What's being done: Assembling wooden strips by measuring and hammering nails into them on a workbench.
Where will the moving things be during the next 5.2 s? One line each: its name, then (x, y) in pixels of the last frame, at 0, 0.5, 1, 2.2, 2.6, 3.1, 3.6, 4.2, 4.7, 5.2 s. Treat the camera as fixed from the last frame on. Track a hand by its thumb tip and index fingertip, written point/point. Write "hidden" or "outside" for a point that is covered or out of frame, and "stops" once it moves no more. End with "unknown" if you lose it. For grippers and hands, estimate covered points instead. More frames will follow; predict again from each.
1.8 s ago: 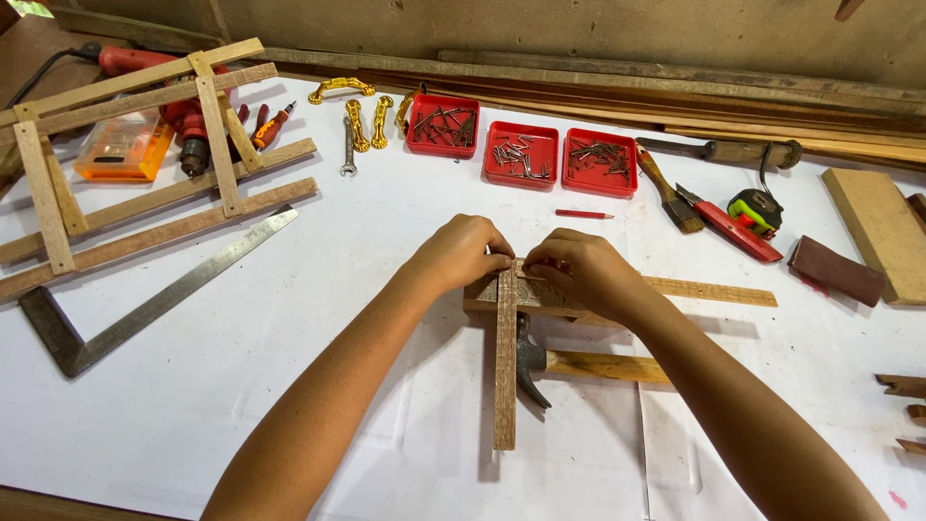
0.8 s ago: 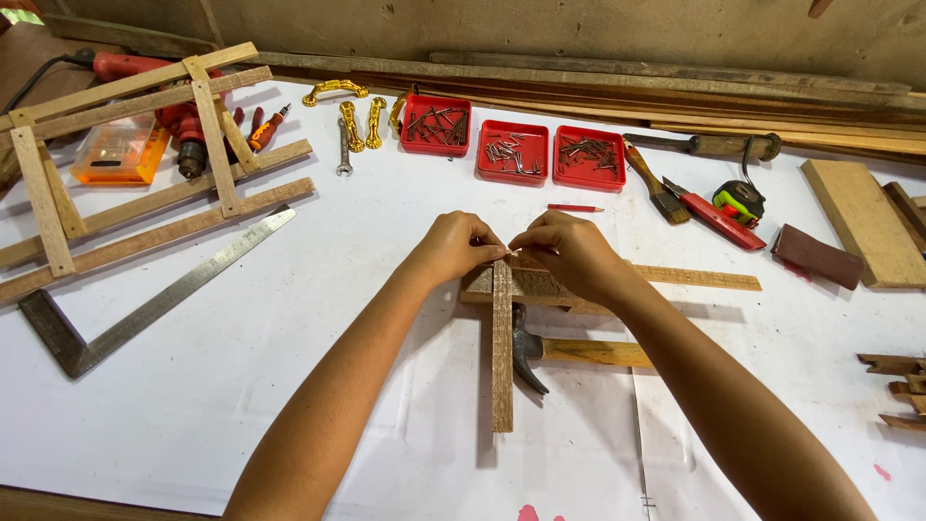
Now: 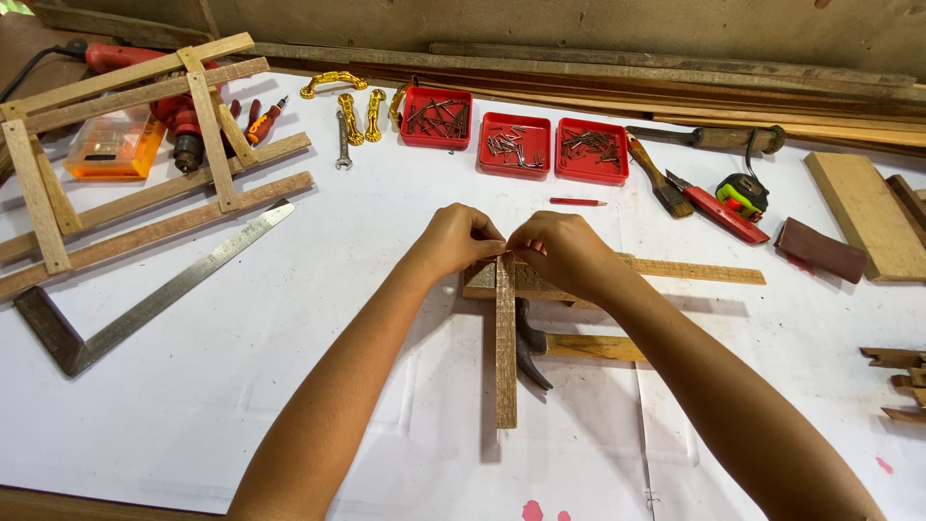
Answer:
claw hammer with wooden handle: (589, 346) (589, 346) (589, 346) (589, 346) (589, 346) (589, 346) (589, 346) (631, 344) (635, 273) (599, 232)
short wooden strip: (506, 342) (506, 339) (508, 343) (507, 346) (509, 344) (508, 345) (519, 356) (519, 356) (519, 356) (503, 339)
long light wooden strip: (619, 265) (613, 262) (617, 265) (608, 266) (610, 265) (615, 269) (618, 281) (618, 281) (618, 281) (590, 261)
left hand: (502, 249)/(498, 244) (499, 249)/(496, 242) (499, 250)/(496, 240) (497, 265)/(494, 257) (497, 263)/(499, 250) (500, 265)/(498, 256) (590, 348)/(574, 331) (597, 366)/(581, 349) (525, 241)/(530, 230) (505, 256)/(500, 248)
right hand: (516, 255)/(511, 250) (506, 249)/(512, 240) (507, 257)/(511, 247) (503, 259)/(511, 244) (507, 257)/(511, 245) (513, 256)/(512, 230) (592, 316)/(596, 312) (617, 377)/(620, 343) (634, 299)/(624, 271) (584, 240)/(576, 219)

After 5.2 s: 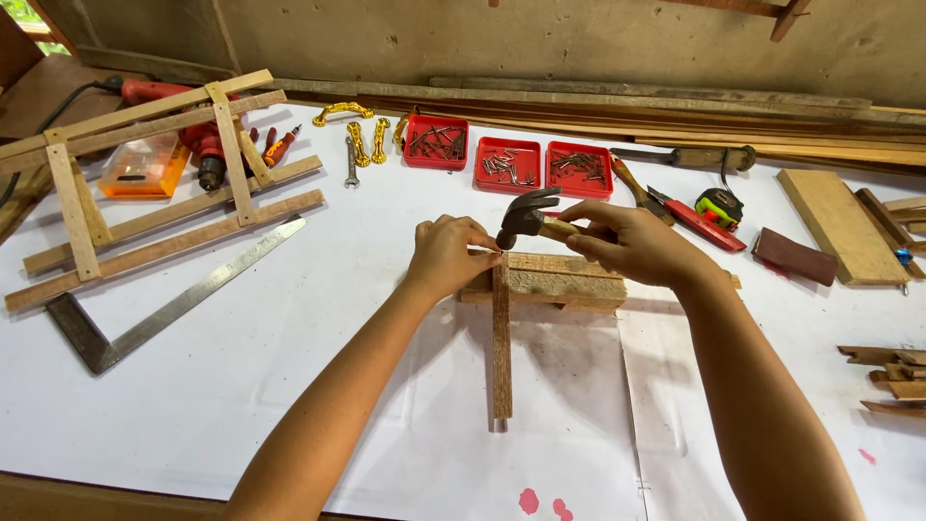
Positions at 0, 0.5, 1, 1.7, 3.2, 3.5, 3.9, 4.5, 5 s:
short wooden strip: (501, 337) (499, 334) (500, 333) (502, 332) (493, 318) stops
long light wooden strip: (579, 266) (566, 265) (575, 264) (579, 264) (573, 254) (567, 249) stops
left hand: (501, 262)/(497, 256) (501, 260)/(491, 257) (502, 260)/(493, 258) (503, 260)/(494, 260) (491, 243)/(493, 232) stops
right hand: (570, 242)/(562, 226) (556, 254)/(550, 230) (570, 235)/(561, 198) (571, 242)/(561, 205) (559, 243)/(553, 217) (561, 241)/(554, 216) (559, 245)/(551, 213) (555, 250)/(547, 218) (550, 245)/(541, 217)

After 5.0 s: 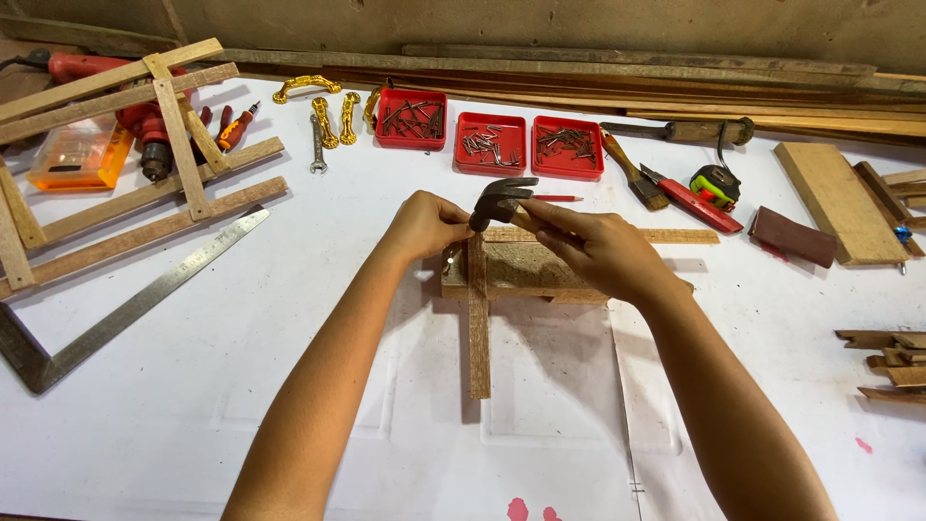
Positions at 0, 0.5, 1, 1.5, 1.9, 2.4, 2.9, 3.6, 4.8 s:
claw hammer with wooden handle: (557, 234) (558, 236) (561, 217) (562, 218) (556, 246) (555, 244) (576, 205) (574, 214) (557, 249)
right hand: (537, 239)/(526, 206) (541, 240)/(535, 203) (550, 227)/(543, 185) (548, 228)/(544, 186) (538, 251)/(531, 216) (540, 249)/(531, 215) (565, 210)/(561, 168) (562, 220)/(556, 181) (537, 253)/(528, 221)

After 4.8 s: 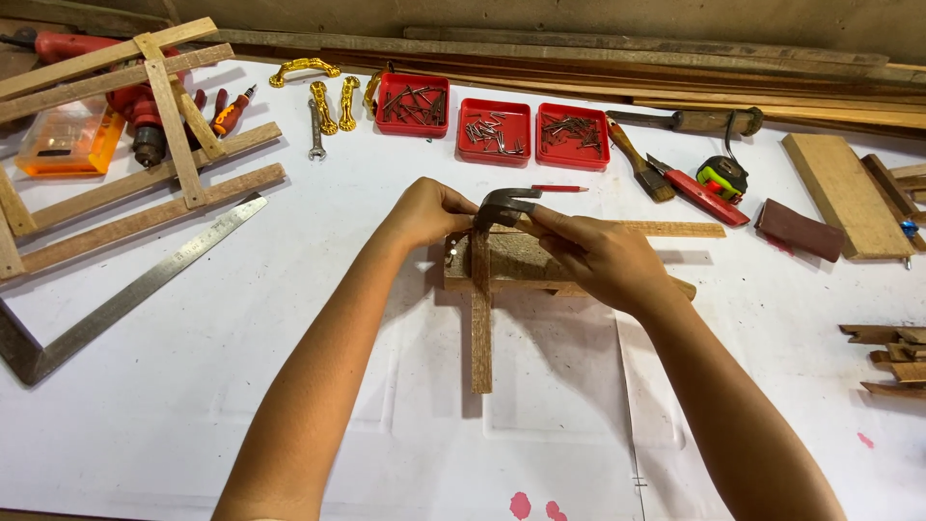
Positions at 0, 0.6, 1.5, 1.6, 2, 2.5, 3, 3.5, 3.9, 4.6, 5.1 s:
claw hammer with wooden handle: (561, 240) (562, 246) (562, 242) (561, 237) (562, 237) (575, 233) (573, 251) (652, 303) (705, 342) (703, 363) (713, 360)
long light wooden strip: (564, 227) (565, 226) (579, 225) (586, 220) (591, 219) (596, 221) (597, 244) (590, 258) stops
left hand: (474, 224)/(478, 215) (474, 226)/(479, 215) (472, 226)/(477, 216) (473, 221)/(477, 214) (479, 223)/(475, 226) (484, 217)/(480, 220) (489, 216)/(494, 210) (632, 382)/(635, 300) (660, 396)/(688, 338) (682, 387)/(685, 349) (541, 287)/(546, 264)
right hand: (541, 245)/(532, 211) (544, 253)/(535, 217) (540, 244)/(533, 209) (544, 238)/(540, 201) (549, 239)/(547, 203) (561, 254)/(569, 211) (568, 266)/(570, 238) (646, 333)/(645, 299) (709, 370)/(707, 338) (702, 373)/(705, 343) (617, 309)/(611, 280)

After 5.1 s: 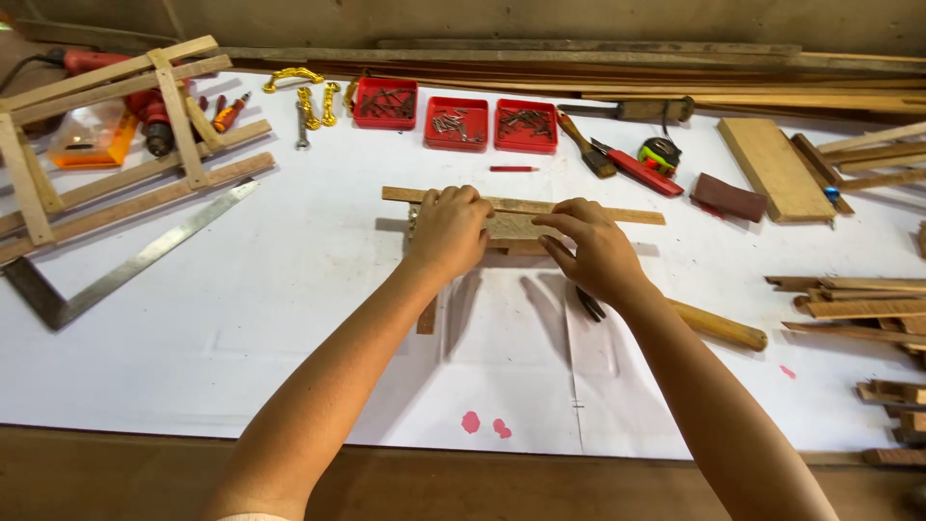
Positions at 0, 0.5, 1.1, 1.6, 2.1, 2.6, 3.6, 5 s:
claw hammer with wooden handle: (663, 308) (663, 308) (663, 308) (663, 308) (663, 308) (648, 265) (628, 226) (628, 226)
short wooden strip: (430, 268) (420, 270) (333, 257) (328, 250) (331, 241) (331, 241) hidden hidden
long light wooden strip: (522, 205) (516, 205) (446, 194) (447, 198) (416, 199) stops
thick wooden block: (495, 229) (486, 228) (409, 210) (402, 212) (387, 214) (387, 214) (387, 214) hidden
reddish-brown wooden slat: hidden hidden hidden hidden hidden hidden (903, 266) (905, 247)
left hand: (486, 235)/(489, 217) (459, 253)/(467, 194) (402, 224)/(391, 165) (404, 209)/(400, 175) (526, 258)/(527, 233) (602, 264)/(591, 248) (840, 271)/(851, 248) (877, 251)/(871, 257)
right hand: (543, 244)/(537, 221) (505, 249)/(502, 193) (423, 228)/(415, 174) (413, 220)/(409, 173) (570, 257)/(573, 247) (606, 263)/(609, 243) (877, 275)/(889, 245) outside

